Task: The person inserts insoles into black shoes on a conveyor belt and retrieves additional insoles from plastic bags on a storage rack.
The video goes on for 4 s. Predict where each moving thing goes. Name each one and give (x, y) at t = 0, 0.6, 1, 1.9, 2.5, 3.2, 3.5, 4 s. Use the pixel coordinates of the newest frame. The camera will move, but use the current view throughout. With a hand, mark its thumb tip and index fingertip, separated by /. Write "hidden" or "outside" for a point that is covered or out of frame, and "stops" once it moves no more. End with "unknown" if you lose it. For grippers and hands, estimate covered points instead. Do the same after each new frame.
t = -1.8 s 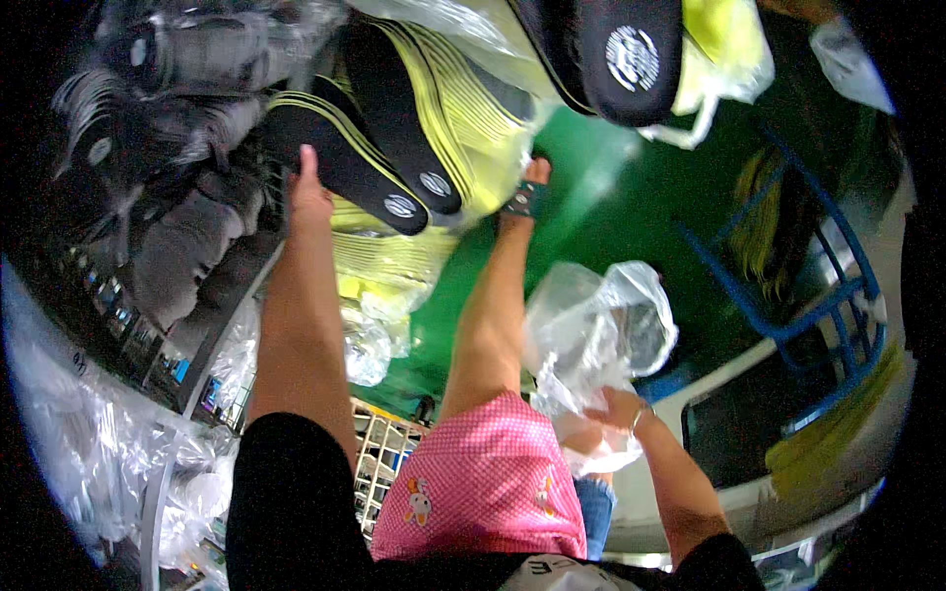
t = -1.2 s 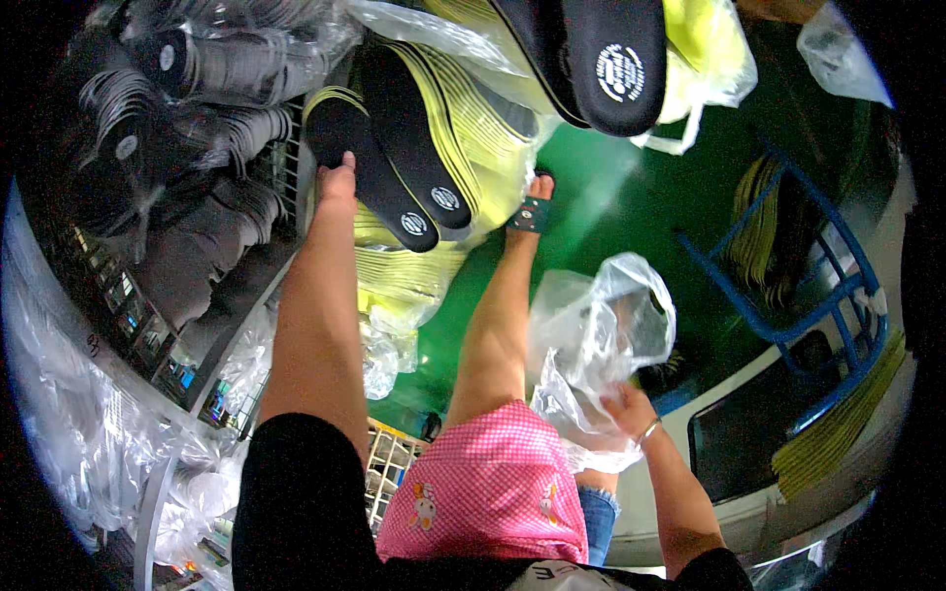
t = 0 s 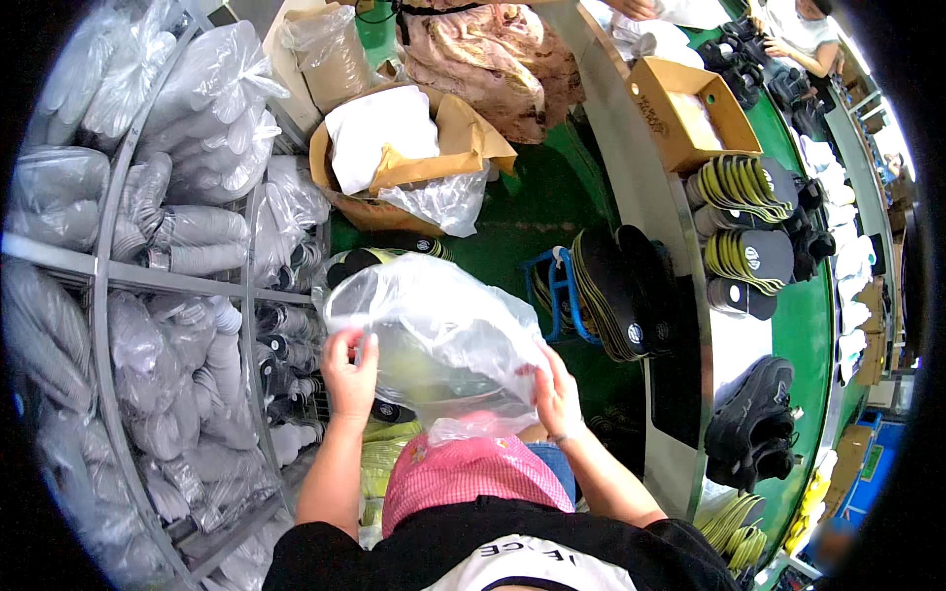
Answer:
empty clear plastic bag: (436, 343) (551, 310) (527, 303) (355, 253) (408, 267) (362, 396) (352, 478) (364, 494)
left hand: (370, 340)/(359, 336) (516, 327)/(485, 249) (464, 369)/(470, 336) (271, 210)/(341, 188) (408, 356)/(411, 331) (366, 480)/(286, 450) (378, 488)/(357, 454) (360, 502)/(370, 489)
right hand: (537, 369)/(534, 346) (622, 294)/(572, 286) (444, 372)/(422, 349) (464, 248)/(529, 160) (490, 243)/(483, 223) (399, 349)/(385, 349) (352, 479)/(335, 476) (408, 529)/(382, 490)

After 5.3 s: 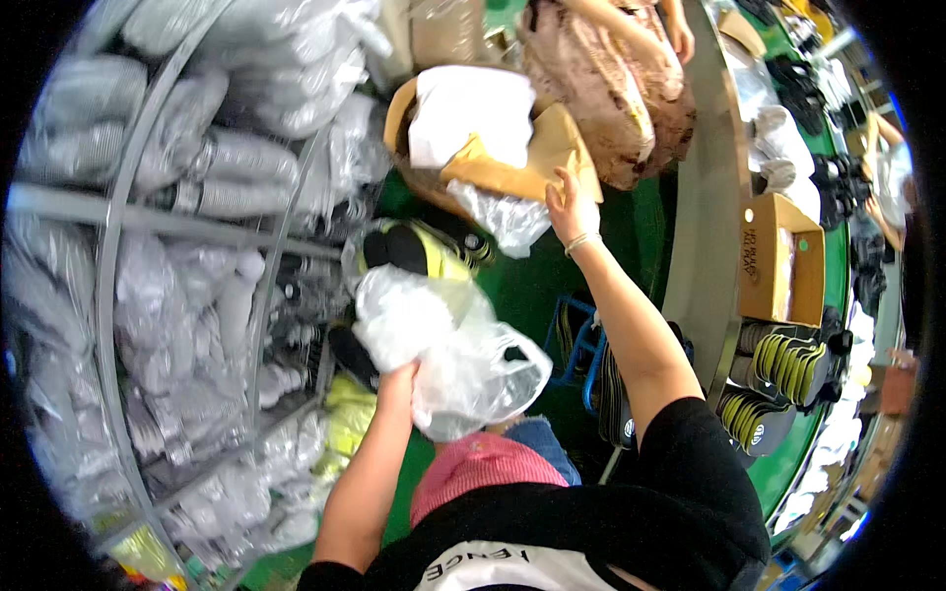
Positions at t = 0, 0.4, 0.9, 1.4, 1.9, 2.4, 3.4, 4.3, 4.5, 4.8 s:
empty clear plastic bag: (443, 352) (423, 381) (407, 461) (305, 544) (297, 548) (327, 569) (312, 556) hidden hidden hidden
stuffed translucent plastic bag: (292, 535) (292, 535) (292, 535) (292, 535) (292, 535) (292, 535) (285, 515) (291, 564) (292, 551) (295, 543)
left hand: (425, 353)/(415, 335) (399, 386)/(415, 379) (398, 472)/(391, 448) (323, 544)/(319, 538) outside/(348, 569) (321, 582)/(324, 562) (290, 531)/(289, 529) (282, 573)/(283, 571) (288, 570)/(290, 568) (314, 563)/(312, 562)
right hand: (542, 210)/(540, 189) (456, 344)/(447, 340) (411, 444)/(403, 436) (321, 566)/(309, 546) (303, 547)/(281, 539) (338, 572)/(328, 558) (325, 562)/(311, 557) (301, 550)/(300, 547) (296, 555)/(295, 552) (328, 565)/(329, 559)

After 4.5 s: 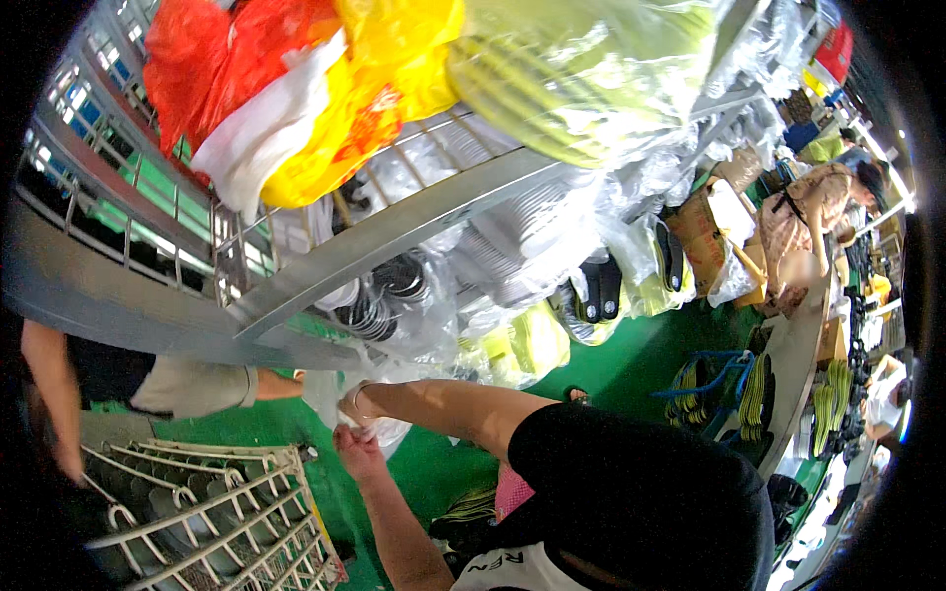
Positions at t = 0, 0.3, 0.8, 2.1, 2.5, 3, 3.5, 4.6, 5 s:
black shoe, left foot: hidden hidden (780, 490) (780, 490) (780, 490) (779, 490) (796, 502) (787, 504) (788, 500)
black shoe, right foot: hidden hidden (771, 523) (771, 523) (771, 523) (773, 526) (772, 531) (798, 525) (798, 525)
stuffed translucent plastic bag: (355, 406) (375, 398) hidden hidden hidden hidden hidden hidden hidden
left hand: (342, 427)/(344, 426) (381, 442)/(363, 441) (611, 351)/(601, 344) (720, 355)/(715, 357) (856, 452)/(846, 457) (773, 484)/(778, 471) (783, 501)/(792, 510) (784, 517)/(776, 519) (781, 516)/(774, 517)
right hand: (361, 415)/(359, 410) (484, 439)/(483, 432) (711, 447)/(708, 447) (730, 492)/(716, 506) (779, 511)/(775, 512) (762, 516)/(764, 523) (762, 522)/(761, 532) (738, 590)/outside outside

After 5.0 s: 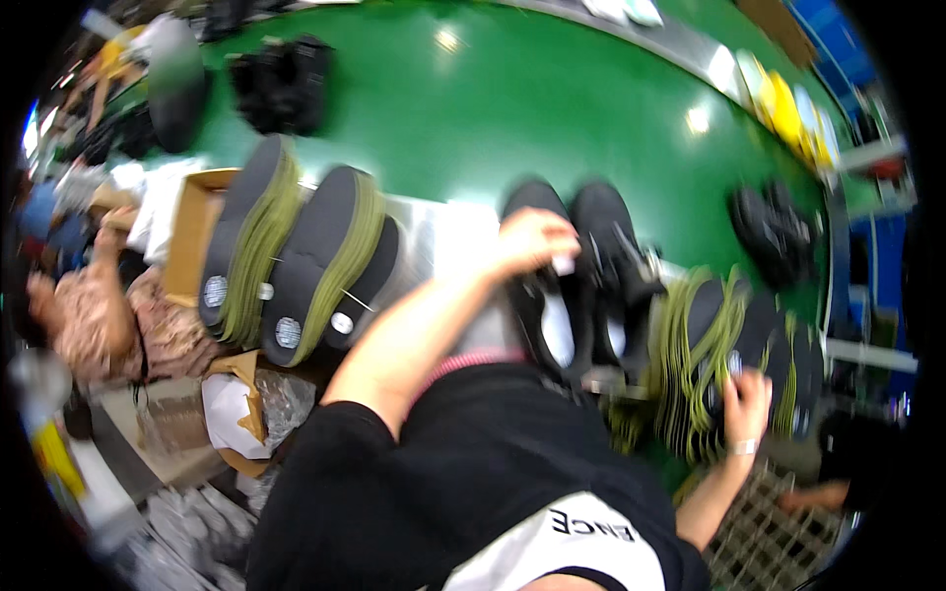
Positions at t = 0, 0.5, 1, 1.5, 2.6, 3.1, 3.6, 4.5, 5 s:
black shoe, left foot: (544, 278) (533, 256) (533, 256) (533, 256) (547, 262) (547, 261) (539, 251) (543, 254) (546, 263)
single black and yellow insole: (749, 337) (731, 230) (634, 219) (608, 260) (569, 295) (576, 318) (561, 300) (553, 279) (548, 301)
left hand: (576, 247)/(572, 237) (659, 244)/(658, 241) (650, 296)/(656, 278) (621, 290)/(625, 282) (582, 242)/(572, 229) (577, 233)/(567, 223) (579, 241)/(572, 230) (575, 236)/(568, 227) (574, 235)/(566, 224)
right hand: (730, 383)/(736, 384) (721, 393)/(734, 365) (624, 318)/(655, 297) (604, 333)/(610, 299) (583, 332)/(590, 328) (574, 369)/(602, 348) (556, 311)/(556, 308) (555, 323)/(556, 317) (561, 368)/(567, 360)

